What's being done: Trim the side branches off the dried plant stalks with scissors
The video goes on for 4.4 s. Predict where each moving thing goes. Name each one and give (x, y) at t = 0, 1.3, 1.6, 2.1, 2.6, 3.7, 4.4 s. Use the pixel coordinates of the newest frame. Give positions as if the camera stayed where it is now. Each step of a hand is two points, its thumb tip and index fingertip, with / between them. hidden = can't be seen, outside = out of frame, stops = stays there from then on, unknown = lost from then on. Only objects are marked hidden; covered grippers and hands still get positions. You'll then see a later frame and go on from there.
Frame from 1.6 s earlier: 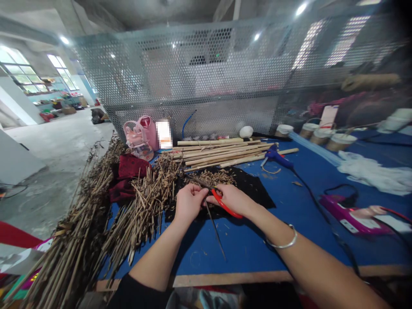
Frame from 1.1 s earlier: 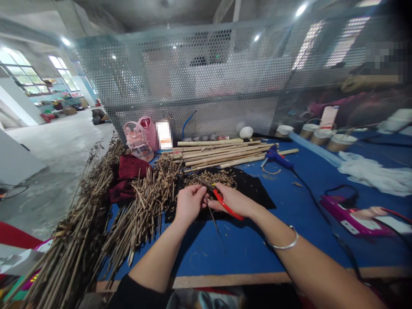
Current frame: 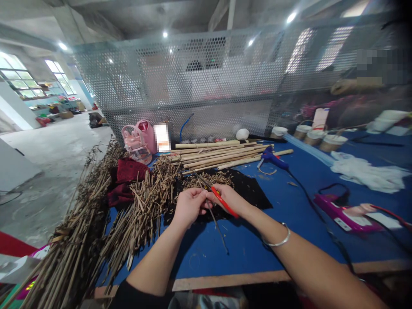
dried plant stalk: (212, 213) (211, 212) (209, 210) (209, 212) (208, 211) (206, 210) (206, 199)
left hand: (211, 191)/(210, 197) (209, 190)/(209, 199) (208, 189)/(208, 198) (208, 189)/(207, 198) (208, 191)/(202, 196) (205, 188)/(206, 194) (210, 190)/(211, 197)
right hand: (205, 196)/(212, 199) (206, 205)/(212, 197) (203, 201)/(210, 198) (206, 197)/(215, 199) (205, 206)/(213, 196) stops

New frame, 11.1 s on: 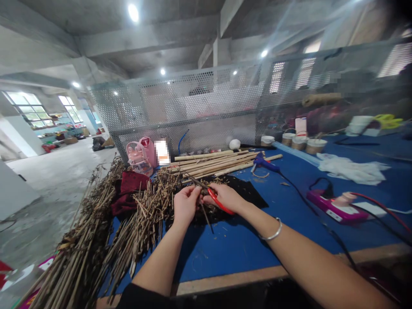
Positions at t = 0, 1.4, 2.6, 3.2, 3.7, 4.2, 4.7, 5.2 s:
dried plant stalk: (202, 205) (204, 206) (204, 205) (201, 206) (202, 201) (203, 198) (201, 202) (200, 197)

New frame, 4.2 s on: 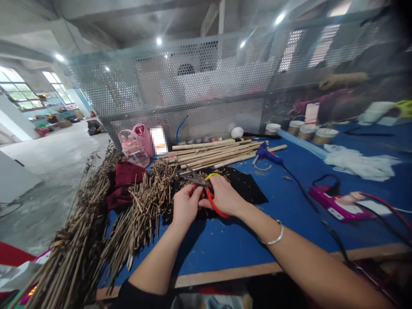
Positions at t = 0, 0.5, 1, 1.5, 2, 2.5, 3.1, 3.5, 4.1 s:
left hand: (203, 187)/(204, 190) (198, 186)/(201, 187) (198, 186)/(202, 193) (197, 185)/(201, 194) (195, 182)/(196, 181) (200, 188)/(203, 190) (198, 186)/(197, 182) (199, 186)/(196, 186) (198, 185)/(196, 186)

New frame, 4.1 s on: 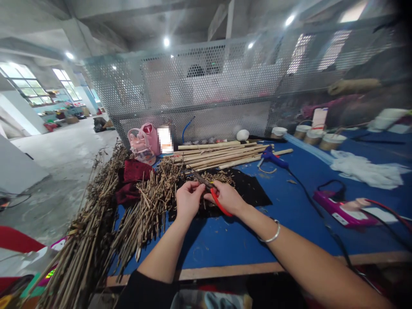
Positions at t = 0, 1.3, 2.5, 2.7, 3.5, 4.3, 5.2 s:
red and yellow handled scissors: (212, 190) (213, 189) (248, 182) (246, 182) (260, 176) (261, 175) (221, 172)
dried plant stalk: (203, 190) (200, 186) (171, 188) hidden hidden hidden hidden
left hand: (205, 184)/(202, 185) (200, 181)/(201, 182) (169, 182)/(173, 186) unknown
right hand: (205, 196)/(213, 194) (206, 195)/(215, 194) (239, 179)/(245, 188) (238, 180)/(243, 188) (250, 172)/(249, 182) (252, 169)/(250, 181) (214, 177)/(220, 179)

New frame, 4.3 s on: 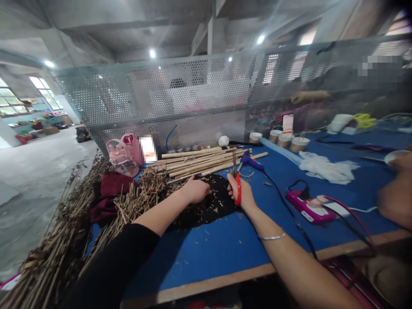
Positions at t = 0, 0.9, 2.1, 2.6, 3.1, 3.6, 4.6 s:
red and yellow handled scissors: (237, 180) (199, 181) (190, 194) stops
short dried twig: hidden (174, 177) (180, 196) stops
left hand: (210, 192)/(206, 194) (174, 181)/(177, 182) (181, 196)/(182, 194) (178, 195)/(180, 200) (177, 194)/(180, 196) (178, 194)/(183, 195) (181, 196)/(179, 196)
right hand: (228, 175)/(229, 187) (193, 186)/(199, 187) (182, 212)/(187, 192) (181, 213)/(191, 200) (184, 205)/(193, 200) (180, 213)/(189, 199) (181, 212)/(190, 198)

